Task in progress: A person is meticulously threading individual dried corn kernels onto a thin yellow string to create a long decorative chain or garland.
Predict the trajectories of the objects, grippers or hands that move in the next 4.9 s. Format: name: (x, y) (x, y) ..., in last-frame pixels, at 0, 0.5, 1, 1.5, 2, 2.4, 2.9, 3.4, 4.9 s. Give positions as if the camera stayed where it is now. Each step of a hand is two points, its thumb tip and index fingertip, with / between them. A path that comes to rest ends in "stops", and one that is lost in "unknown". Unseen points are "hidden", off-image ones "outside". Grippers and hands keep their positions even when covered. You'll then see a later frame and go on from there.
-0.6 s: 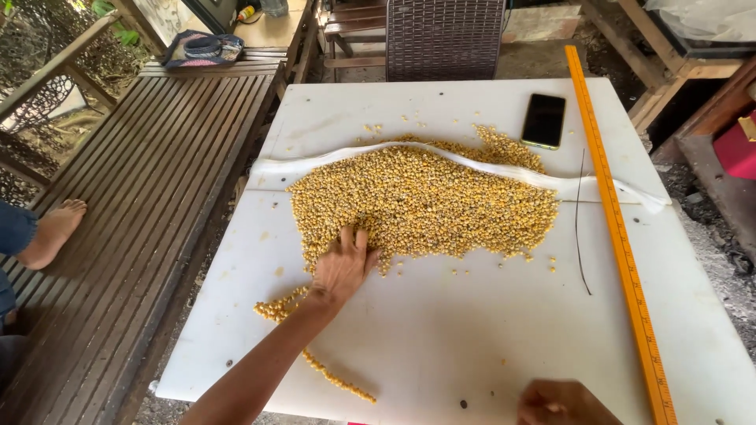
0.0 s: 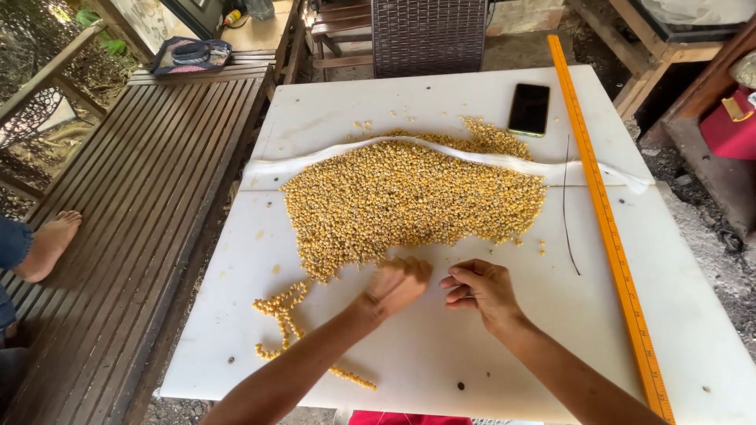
thin string with a few yellow kernels: (449, 295) (443, 279) (450, 272) (437, 275) (426, 273) (428, 273) (439, 264) (441, 261) (428, 268)
left hand: (419, 271)/(414, 277) (406, 243)/(408, 240) (411, 256)/(416, 255) (413, 263)/(413, 264) (423, 260)/(422, 240) (426, 263)/(429, 246) (420, 260)/(416, 252) (412, 259)/(415, 261) (427, 260)/(427, 245)
right hand: (451, 270)/(450, 273) (445, 261)/(444, 262) (454, 266)/(445, 263) (437, 272)/(438, 274) (426, 286)/(422, 278) (428, 285)/(427, 283) (437, 269)/(440, 274) (439, 268)/(439, 269) (428, 276)/(427, 275)

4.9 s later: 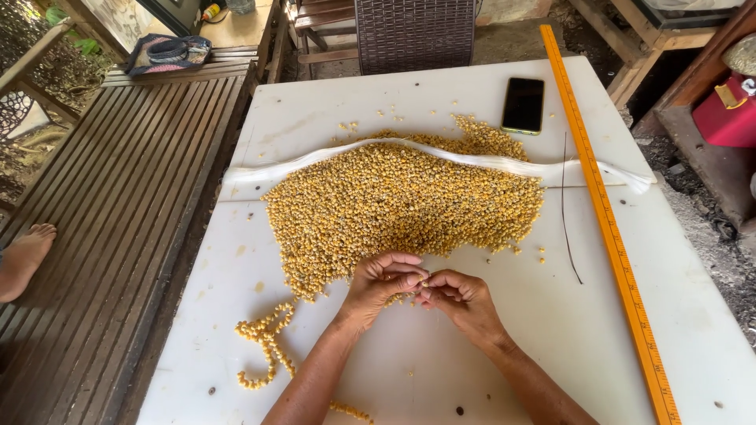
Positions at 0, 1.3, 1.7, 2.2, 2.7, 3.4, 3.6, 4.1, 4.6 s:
thin string with a few yellow kernels: (422, 286) (422, 287) (423, 282) (420, 298) (439, 329) (441, 330) (440, 330) (440, 330) (444, 335)
left hand: (420, 278)/(420, 260) (420, 265)/(420, 268) (418, 265)/(421, 263) (414, 273)/(414, 267) (390, 281)/(388, 280) (391, 282)/(391, 280) (392, 283)/(389, 279) (406, 272)/(404, 255) (416, 276)/(416, 257)

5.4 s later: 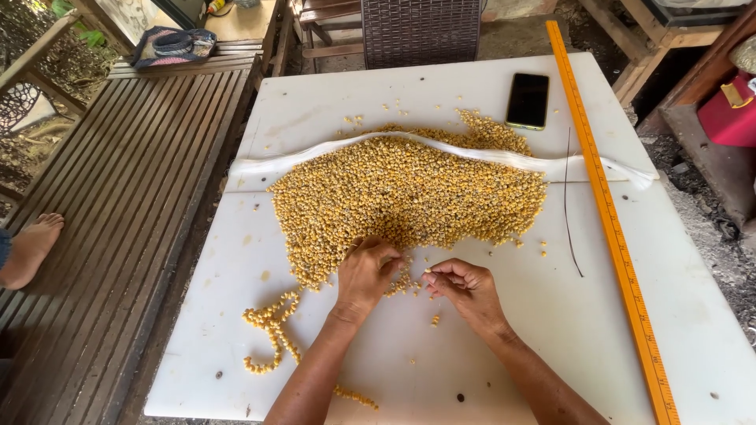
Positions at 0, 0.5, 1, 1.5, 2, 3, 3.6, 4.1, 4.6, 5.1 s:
left hand: (402, 261)/(399, 258) (399, 259)/(401, 259) (412, 263)/(409, 243) (416, 267)/(415, 247) (411, 263)/(409, 257) (419, 263)/(419, 254) (396, 284)/(397, 282) (392, 289)/(389, 285) (413, 261)/(415, 260) (416, 260)/(419, 260)

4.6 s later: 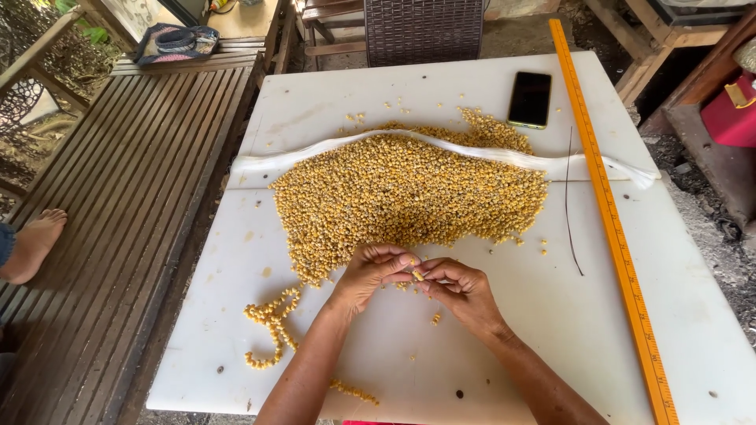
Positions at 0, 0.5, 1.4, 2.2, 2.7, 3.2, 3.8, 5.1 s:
left hand: (414, 257)/(415, 257) (416, 257)/(419, 257) (397, 280)/(399, 279) (410, 262)/(405, 246) (419, 278)/(417, 252) (402, 258)/(404, 252) (399, 267)/(398, 265) (414, 269)/(414, 261)

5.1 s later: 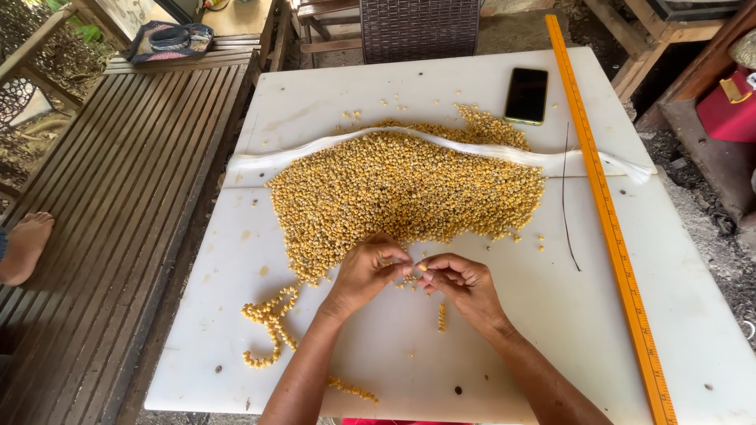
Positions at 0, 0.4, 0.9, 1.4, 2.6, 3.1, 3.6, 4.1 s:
left hand: (411, 267)/(411, 258) (406, 287)/(401, 282) (412, 257)/(412, 241) (416, 259)/(418, 245) (407, 274)/(406, 272) (412, 264)/(410, 259) (415, 261)/(413, 245) (416, 262)/(415, 246)

